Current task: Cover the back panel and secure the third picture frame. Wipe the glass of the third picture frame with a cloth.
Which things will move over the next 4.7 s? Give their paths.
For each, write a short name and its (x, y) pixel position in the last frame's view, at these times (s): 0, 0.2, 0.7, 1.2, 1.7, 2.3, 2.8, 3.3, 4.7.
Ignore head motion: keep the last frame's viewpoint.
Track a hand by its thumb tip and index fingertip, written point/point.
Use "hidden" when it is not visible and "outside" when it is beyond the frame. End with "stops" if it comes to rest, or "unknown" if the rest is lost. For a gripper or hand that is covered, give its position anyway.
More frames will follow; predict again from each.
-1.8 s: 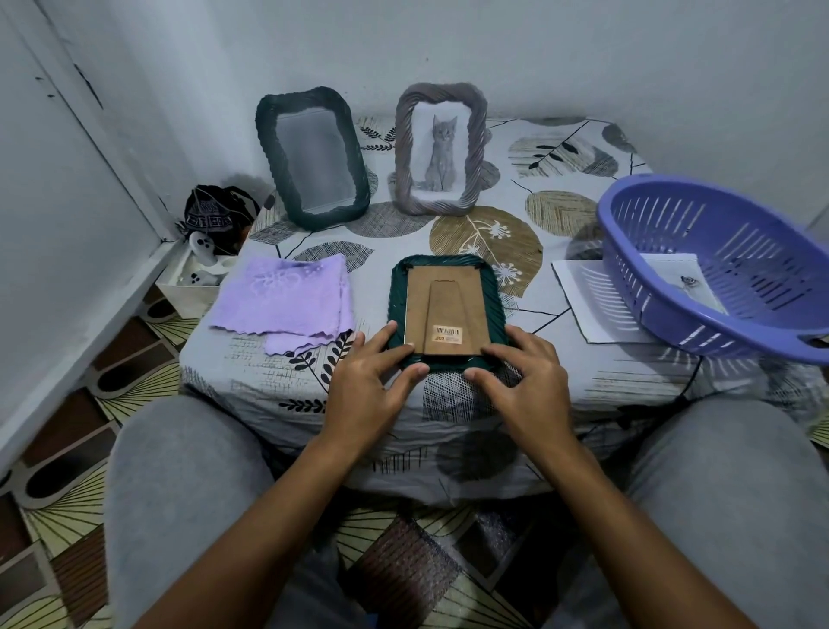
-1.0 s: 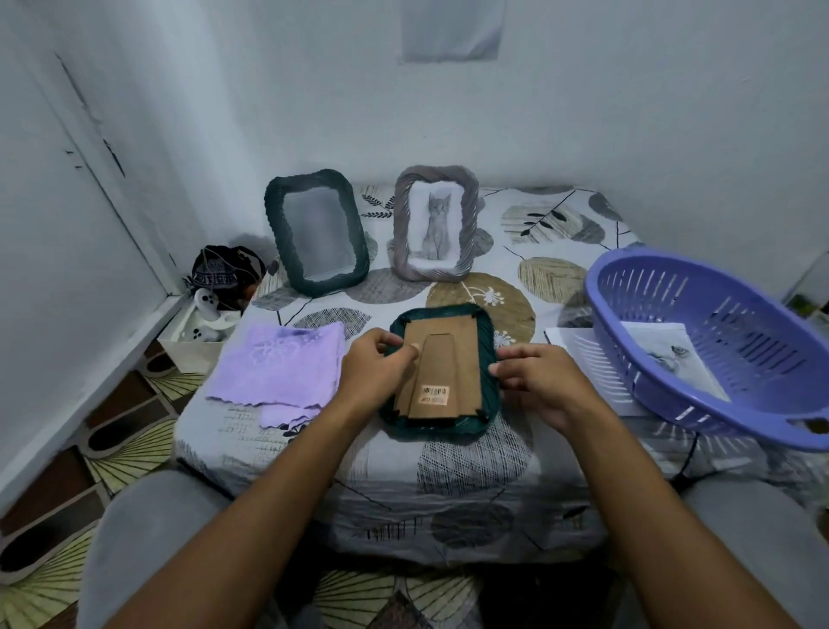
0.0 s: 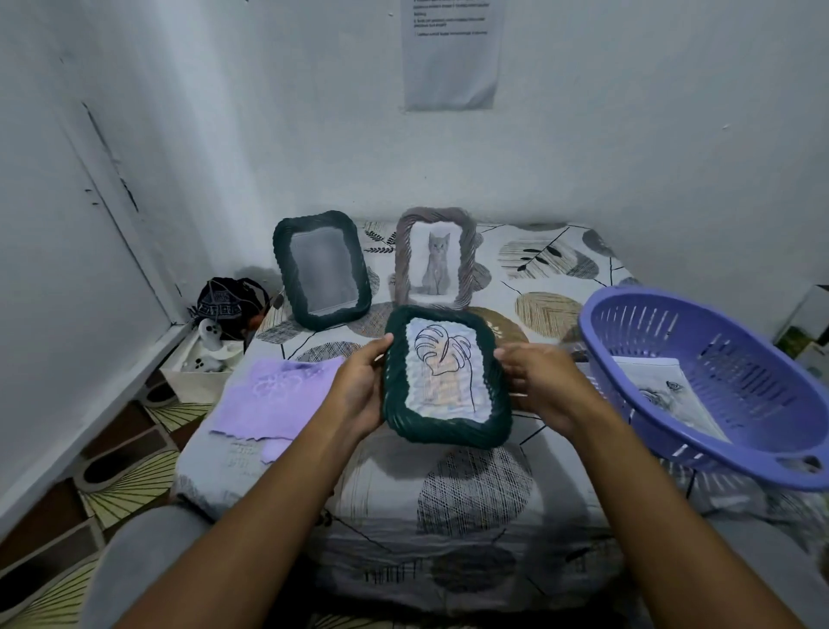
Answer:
green picture frame with leaf print: (446, 375) (448, 393) (448, 396) (443, 400) (443, 400) (443, 400) (446, 405) (436, 413) (438, 408)
lilac cleaning cloth: (276, 401) (276, 401) (276, 401) (276, 401) (299, 406) (460, 344) (463, 350) (457, 365) (458, 382)
left hand: (399, 340)/(420, 347) (402, 360)/(416, 367) (411, 343)/(410, 379) (384, 331)/(368, 369) (262, 347)/(300, 365) (370, 302)/(404, 324) (437, 448)/(408, 363) (422, 476)/(410, 368) (417, 471)/(410, 371)
right hand: (494, 357)/(486, 354) (495, 388)/(488, 373) (489, 386)/(492, 385) (464, 370)/(466, 364) (314, 386)/(329, 388) (471, 284)/(460, 307) (419, 343)/(440, 349) (413, 402)/(418, 374) (423, 428)/(415, 396)

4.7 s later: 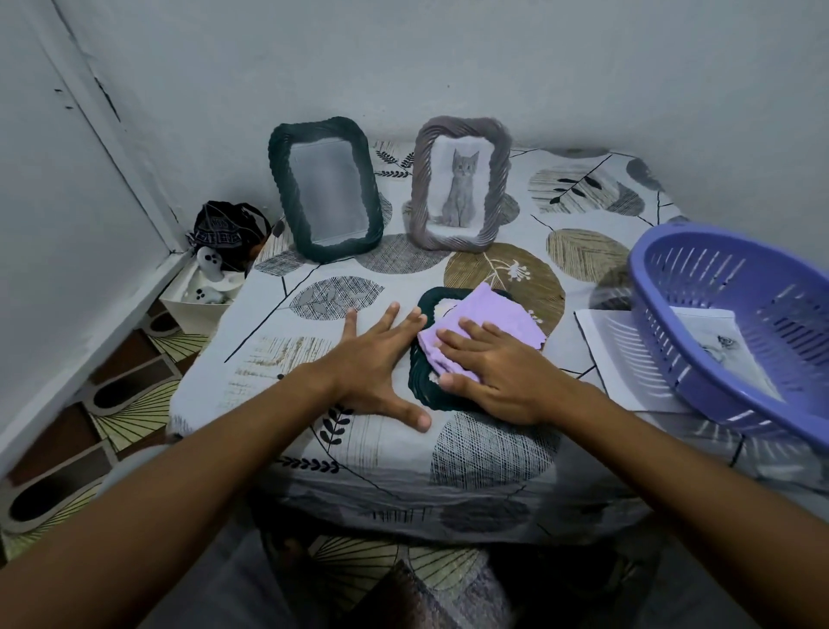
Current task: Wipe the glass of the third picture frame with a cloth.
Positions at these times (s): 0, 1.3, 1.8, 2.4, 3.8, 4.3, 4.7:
green picture frame with leaf print: (460, 357) (473, 350) (471, 350) (473, 351) (464, 358) (462, 361) (464, 334)
lilac cleaning cloth: (483, 328) (539, 319) (539, 343) (540, 316) (507, 307) (500, 305) (502, 345)
left hand: (433, 423)/(427, 312) (445, 407)/(427, 309) stops
right hand: (442, 378)/(431, 341) (476, 340)/(493, 313) (480, 384)/(489, 350) (467, 323)/(492, 313) (444, 320)/(463, 298) (429, 313)/(446, 294) (431, 383)/(436, 360)

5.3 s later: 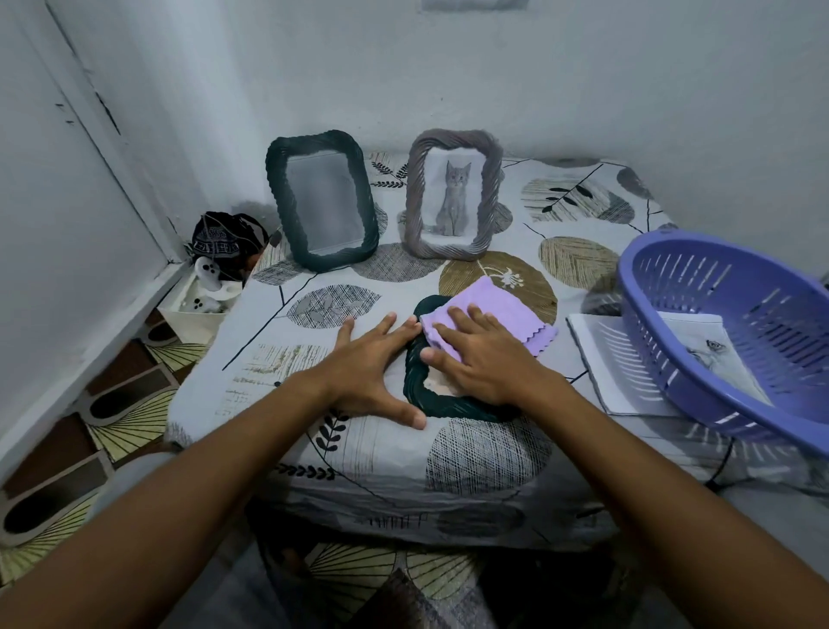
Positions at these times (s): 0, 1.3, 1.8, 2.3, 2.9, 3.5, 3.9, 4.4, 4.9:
green picture frame with leaf print: (453, 366) (455, 345) (455, 347) (460, 355) (456, 354) (455, 350) (459, 357) (457, 365) (456, 366)
lilac cleaning cloth: (490, 322) (484, 351) (487, 355) (526, 358) (512, 346) (499, 344) (524, 334) (494, 320) (491, 316)
left hand: (427, 423)/(422, 318) (421, 433)/(421, 320) (421, 432)/(421, 320) (433, 405)/(420, 318) stops
right hand: (424, 352)/(433, 319) (431, 409)/(424, 372) (436, 410)/(428, 382) (475, 413)/(476, 393) (464, 399)/(453, 361) (442, 394)/(437, 356) (455, 361)/(463, 329) (427, 356)/(435, 321) (423, 334)/(433, 311)

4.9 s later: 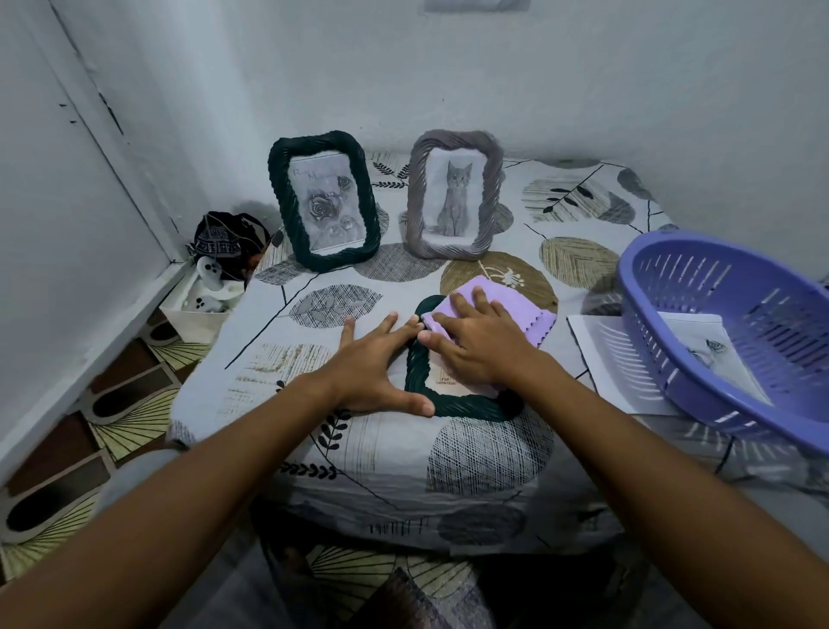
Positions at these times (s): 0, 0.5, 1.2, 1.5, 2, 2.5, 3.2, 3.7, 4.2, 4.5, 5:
green picture frame with leaf print: (457, 364) (454, 349) (454, 357) (462, 341) (462, 344) (463, 356) (463, 356) (467, 356) (466, 357) (465, 357) (459, 364)
lilac cleaning cloth: (492, 315) (492, 338) (491, 327) (488, 355) (491, 358) (543, 364) (549, 344) (544, 325) (545, 330) (529, 316) (500, 314)
left hand: (434, 409)/(426, 318) (434, 410)/(423, 320) (433, 411)/(422, 319) (426, 424)/(422, 319) (431, 417)/(423, 320) stops
right hand: (425, 333)/(435, 310) (430, 376)/(430, 343) (424, 356)/(433, 323) (432, 400)/(424, 373) (435, 408)/(423, 374) (498, 398)/(487, 378) (485, 365)/(485, 349) (468, 326)/(487, 314) (467, 331)/(492, 326) (453, 323)/(472, 304) (427, 324)/(439, 303)

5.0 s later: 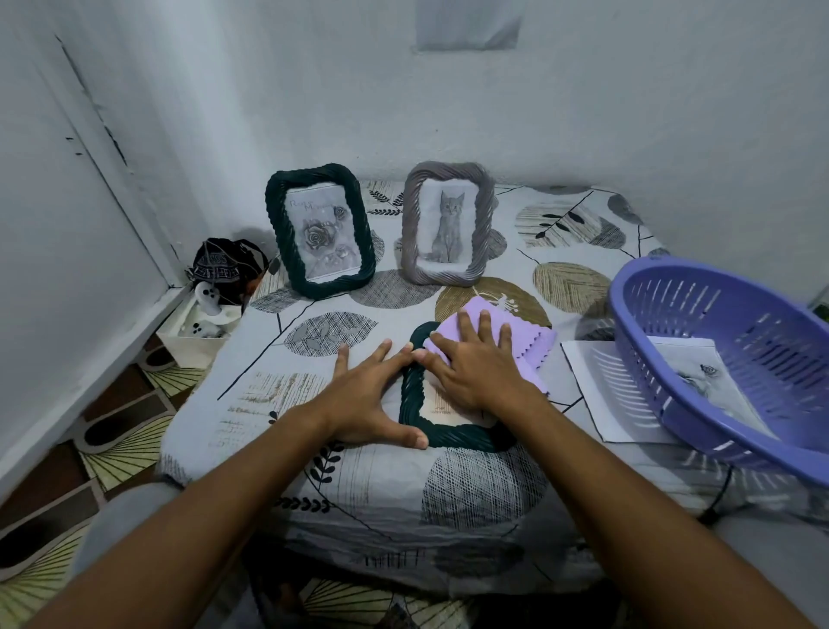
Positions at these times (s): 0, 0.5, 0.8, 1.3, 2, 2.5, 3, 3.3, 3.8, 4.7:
green picture frame with leaf print: (453, 392) (456, 385) (455, 388) (455, 375) (455, 383) (461, 385) (457, 384) (458, 386) (459, 385) (463, 375)
lilac cleaning cloth: (494, 340) (515, 359) (505, 343) (488, 379) (514, 377) (535, 341) (538, 372) (533, 364) (535, 379) (311, 369)
left hand: (428, 442)/(419, 343) (430, 442)/(418, 347) (428, 441)/(419, 345) (421, 454)/(416, 348) (429, 440)/(417, 348) (431, 442)/(419, 348) (428, 445)/(419, 348) (428, 444)/(419, 349) (430, 439)/(418, 347) (265, 358)/(266, 346)
right hand: (421, 351)/(434, 328) (452, 379)/(463, 349) (430, 356)/(443, 330) (432, 434)/(418, 395) (467, 425)/(456, 405) (473, 362)/(477, 345) (485, 406)/(479, 382) (468, 403)/(468, 369) (516, 407)/(496, 398) (317, 373)/(324, 360)

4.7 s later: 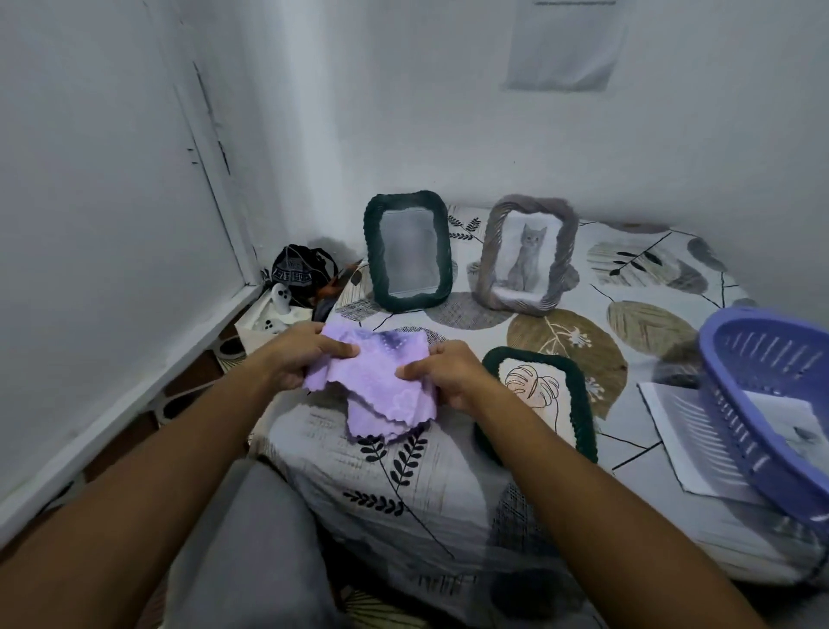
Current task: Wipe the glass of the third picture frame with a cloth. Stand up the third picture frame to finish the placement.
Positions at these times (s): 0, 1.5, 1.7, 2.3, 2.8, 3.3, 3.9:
green picture frame with leaf print: (539, 402) (547, 369) (553, 353) (572, 336) (671, 248) (665, 273) (665, 277)
lilac cleaning cloth: (377, 376) (341, 377) stops
left hand: (355, 361)/(352, 350) (488, 331)/(493, 331) (494, 313)/(506, 334) (510, 278)/(543, 293) (626, 195)/(650, 225) (637, 224)/(648, 251) (644, 226)/(647, 254)
right hand: (400, 381)/(406, 369) (598, 362)/(586, 354) (609, 350)/(601, 338) (630, 340)/(629, 331) (766, 187)/(710, 238) (727, 233)/(715, 254) (724, 236)/(715, 251)

